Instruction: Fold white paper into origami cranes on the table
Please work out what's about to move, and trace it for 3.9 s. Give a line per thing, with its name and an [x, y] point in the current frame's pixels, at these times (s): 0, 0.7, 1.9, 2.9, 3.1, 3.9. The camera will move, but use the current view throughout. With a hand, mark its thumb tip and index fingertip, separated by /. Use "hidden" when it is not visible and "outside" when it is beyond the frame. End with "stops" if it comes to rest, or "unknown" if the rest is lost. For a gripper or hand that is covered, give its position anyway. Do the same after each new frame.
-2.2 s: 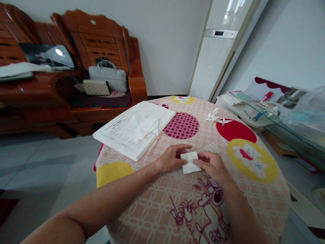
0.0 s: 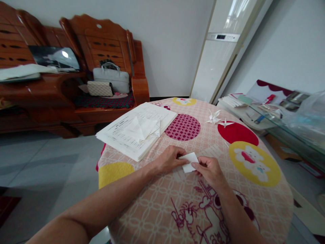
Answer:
small folded white paper: [189, 162] [187, 166] [185, 164] [185, 163] [186, 161] [182, 164]
left hand: [189, 161]/[185, 163] [183, 172]/[179, 173] [181, 168]/[180, 170] [180, 169]/[181, 168] [181, 171]/[184, 173] [174, 190]/[183, 180]
right hand: [193, 164]/[194, 169] [191, 173]/[188, 173] [191, 167]/[189, 172] stops

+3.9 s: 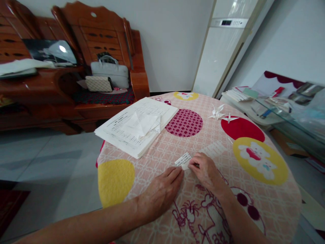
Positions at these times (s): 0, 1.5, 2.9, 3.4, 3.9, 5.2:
small folded white paper: [183, 161] [187, 161] [187, 160] [188, 160] [186, 161] [190, 162]
left hand: [176, 187]/[185, 177] [183, 178]/[189, 176] [183, 176]/[188, 173] [183, 176]/[188, 174] [178, 175]/[181, 177] [186, 164]/[197, 146]
right hand: [192, 165]/[191, 169] [198, 167]/[195, 168] [198, 164]/[198, 167] [194, 165]/[197, 164] stops

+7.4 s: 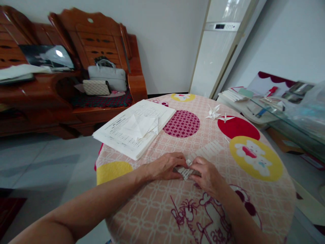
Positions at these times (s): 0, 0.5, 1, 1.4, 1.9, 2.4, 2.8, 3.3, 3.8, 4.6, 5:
left hand: [184, 180]/[187, 172] [184, 176]/[185, 172] [185, 168]/[184, 171] [185, 167]/[184, 167] [186, 166]/[183, 167] [185, 166]/[183, 167] [185, 165]/[183, 167] [186, 165]/[183, 167] [176, 162]/[180, 164] [183, 167]/[180, 168] [182, 166]/[180, 168]
right hand: [192, 176]/[188, 173] [190, 175]/[190, 179] [192, 170]/[193, 177] [191, 172]/[192, 177] [191, 172]/[191, 176] [192, 171]/[192, 174] [192, 171]/[188, 163] [191, 170]/[187, 168] [191, 171]/[186, 170] [191, 170]/[187, 165] [192, 170]/[186, 165]

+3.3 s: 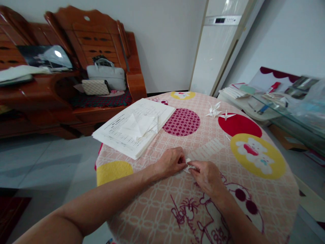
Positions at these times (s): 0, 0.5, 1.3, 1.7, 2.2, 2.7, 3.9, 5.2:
left hand: [186, 164]/[184, 166] [176, 160]/[180, 163] [183, 165]/[180, 167] [182, 165]/[180, 166] [181, 165]/[179, 166] [175, 164]/[176, 163] [178, 166]/[181, 159] [193, 157]/[187, 157]
right hand: [192, 169]/[187, 167] [192, 169]/[187, 168] [192, 168]/[187, 164] [192, 168]/[187, 163] [189, 167]/[186, 166] [190, 168]/[186, 165] [190, 167]/[186, 166] [194, 161]/[196, 164]

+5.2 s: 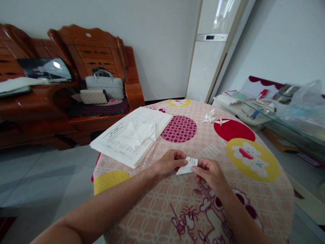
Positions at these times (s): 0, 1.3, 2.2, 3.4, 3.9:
left hand: [191, 163]/[185, 164] [187, 167]/[183, 172] [183, 172]/[191, 170] [188, 172]/[186, 173] [188, 171]/[186, 173]
right hand: [193, 168]/[195, 170] [192, 164]/[192, 171] [193, 171]/[189, 172] [196, 177]/[195, 180] [196, 176]/[195, 179]

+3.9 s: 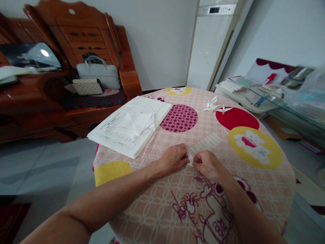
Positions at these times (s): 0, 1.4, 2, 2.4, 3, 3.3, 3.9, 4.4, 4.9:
left hand: [189, 160]/[186, 162] [188, 161]/[185, 162] [187, 161]/[186, 162] [184, 158]/[185, 159] [184, 157]/[184, 158] [183, 157]/[184, 158] [180, 154]/[185, 151] [184, 160]/[182, 159] [186, 157]/[186, 150]
right hand: [196, 164]/[195, 168] [199, 166]/[196, 166] [198, 160]/[195, 160] [192, 164]/[192, 164] [189, 162]/[191, 163] [191, 163]/[191, 164] [193, 164]/[192, 163] [191, 162]/[192, 163] [191, 161]/[195, 161]

